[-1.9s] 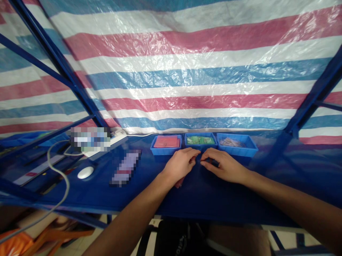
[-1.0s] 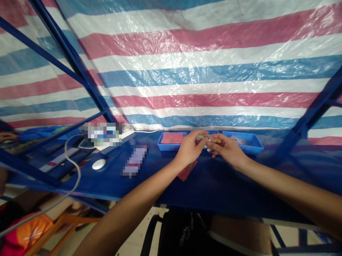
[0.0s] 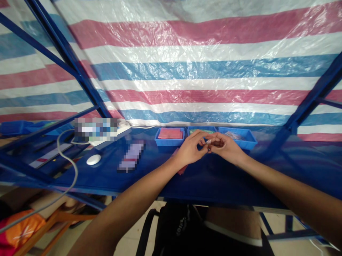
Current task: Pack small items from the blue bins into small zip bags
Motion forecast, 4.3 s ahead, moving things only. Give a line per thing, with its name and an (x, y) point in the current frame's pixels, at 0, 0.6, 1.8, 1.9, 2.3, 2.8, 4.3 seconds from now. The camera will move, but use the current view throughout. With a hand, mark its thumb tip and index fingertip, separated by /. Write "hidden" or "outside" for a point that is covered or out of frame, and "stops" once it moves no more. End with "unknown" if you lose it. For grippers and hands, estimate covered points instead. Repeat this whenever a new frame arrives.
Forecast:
pink zip bag with small parts: (182, 169) (182, 169) (182, 169) (182, 169) (178, 165) (184, 165) (204, 148)
left hand: (206, 147)/(215, 138) (211, 153)/(218, 143) (206, 145)/(207, 145) (205, 148)/(206, 149) (197, 165)/(182, 158) (198, 159)/(192, 161) (201, 138)/(198, 142)
right hand: (207, 147)/(208, 141) (210, 144)/(210, 137) (227, 133)/(229, 134) (224, 133)/(229, 136) (224, 131)/(229, 134) (218, 138)/(218, 140) (212, 139)/(207, 138)

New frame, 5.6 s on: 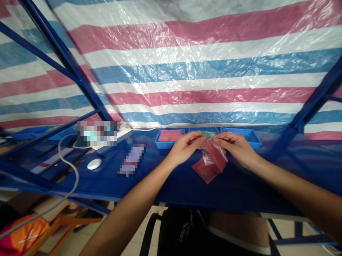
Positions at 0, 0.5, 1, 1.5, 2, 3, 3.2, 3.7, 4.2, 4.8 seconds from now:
pink zip bag with small parts: (214, 154) (213, 153) (208, 141) (209, 145) (208, 147) (210, 145) (208, 140) stops
left hand: (206, 141)/(207, 139) (208, 146)/(207, 140) (205, 140)/(200, 130) (210, 146)/(208, 136) (210, 146)/(207, 138) (218, 153)/(216, 142) (209, 143)/(214, 139) (209, 141)/(210, 138) (208, 142)/(198, 123) (204, 141)/(204, 136)
right hand: (214, 141)/(212, 141) (213, 142)/(212, 142) (214, 142)/(215, 137) (213, 144)/(215, 137) (212, 145)/(213, 139) (216, 141)/(214, 141) (218, 138)/(212, 141) (212, 146)/(208, 141) (212, 145)/(211, 142) (215, 138)/(215, 135)

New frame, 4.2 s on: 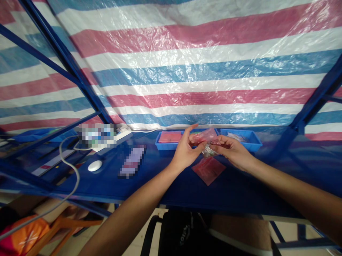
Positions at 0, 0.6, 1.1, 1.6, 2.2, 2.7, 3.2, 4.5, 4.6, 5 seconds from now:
pink zip bag with small parts: (209, 142) (209, 143) (175, 136) stops
pink zip bag with small parts: (209, 170) (209, 170) (209, 170) (207, 169) (204, 157) (207, 150) stops
left hand: (209, 144)/(198, 125) (204, 143)/(204, 137) (170, 136)/(172, 132) (170, 126)/(169, 125) (207, 149)/(211, 148) (205, 147)/(204, 145) (204, 147)/(203, 140) (205, 148)/(204, 148) (204, 146)/(204, 146) (205, 146)/(205, 137)
right hand: (212, 147)/(211, 144) (215, 139)/(215, 136) (215, 140)/(214, 137) (208, 171)/(204, 161) (208, 161)/(201, 160) (211, 148)/(209, 139) (214, 143)/(206, 142) (211, 149)/(205, 148) (212, 148)/(205, 148) (210, 150)/(205, 148)

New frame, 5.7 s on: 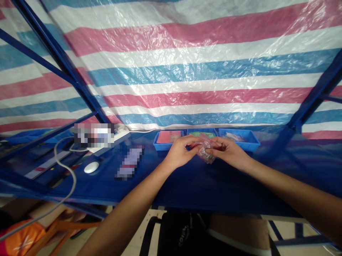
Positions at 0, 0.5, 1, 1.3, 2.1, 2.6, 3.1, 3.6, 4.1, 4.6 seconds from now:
pink zip bag with small parts: (206, 150) (203, 152) (208, 155) (204, 149) (207, 149) (205, 144) (205, 143) (180, 129) (172, 136) (172, 136)
left hand: (202, 147)/(205, 142) (203, 148)/(208, 147) (205, 153)/(208, 147) (204, 146)/(201, 131) (203, 149)/(201, 132) (198, 139)/(198, 138) (202, 147)/(201, 139) (176, 130)/(175, 125) (169, 137)/(170, 134) (171, 138)/(170, 136)
right hand: (208, 151)/(207, 147) (209, 149)/(208, 149) (209, 149)/(207, 144) (209, 149)/(212, 146) (212, 143)/(212, 136) (214, 141)/(214, 130) (214, 141)/(212, 138) (214, 141)/(212, 138) (212, 143)/(210, 139) (212, 142)/(210, 140)

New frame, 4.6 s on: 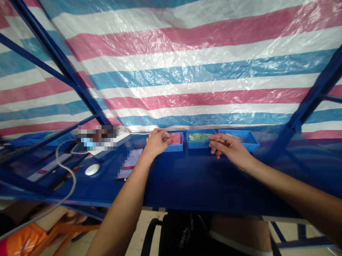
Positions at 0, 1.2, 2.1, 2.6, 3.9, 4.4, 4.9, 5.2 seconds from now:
blue plastic bin: (240, 140) (240, 140) (240, 139) (243, 126) hidden (213, 148) stops
pile of small clear bags: (233, 137) (233, 137) (233, 137) (237, 119) hidden (201, 151) (200, 152) (200, 155)
left hand: (171, 140)/(170, 138) (172, 141)/(176, 138) (173, 139)/(176, 135) (201, 153)/(202, 149) (204, 179)/(206, 150) (202, 167)/(202, 153) (203, 166)/(204, 152) (204, 166)/(207, 156)
right hand: (211, 144)/(209, 141) (212, 146)/(209, 143) (244, 142)/(241, 123) (247, 127)/(246, 108) unknown

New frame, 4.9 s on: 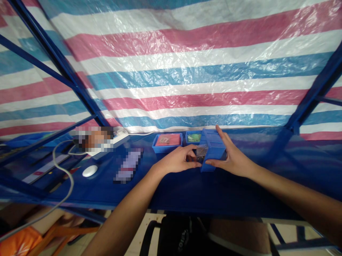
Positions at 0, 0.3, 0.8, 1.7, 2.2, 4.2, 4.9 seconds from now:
blue plastic bin: (212, 150) (211, 150) (202, 150) (203, 150) (209, 145) (239, 137) (237, 140)
pile of small clear bags: (199, 154) (198, 157) (193, 160) (199, 167) (208, 166) stops
left hand: (202, 167)/(202, 153) (203, 168)/(206, 158) (200, 172)/(202, 158) (202, 181)/(212, 154) (204, 172)/(207, 149) (202, 165)/(202, 148) (203, 160)/(202, 154)
right hand: (208, 163)/(217, 125) (208, 162)/(215, 127) (204, 164)/(204, 132) (204, 163)/(203, 136) (210, 156)/(209, 130) (249, 142)/(246, 129) (237, 140)/(234, 121)

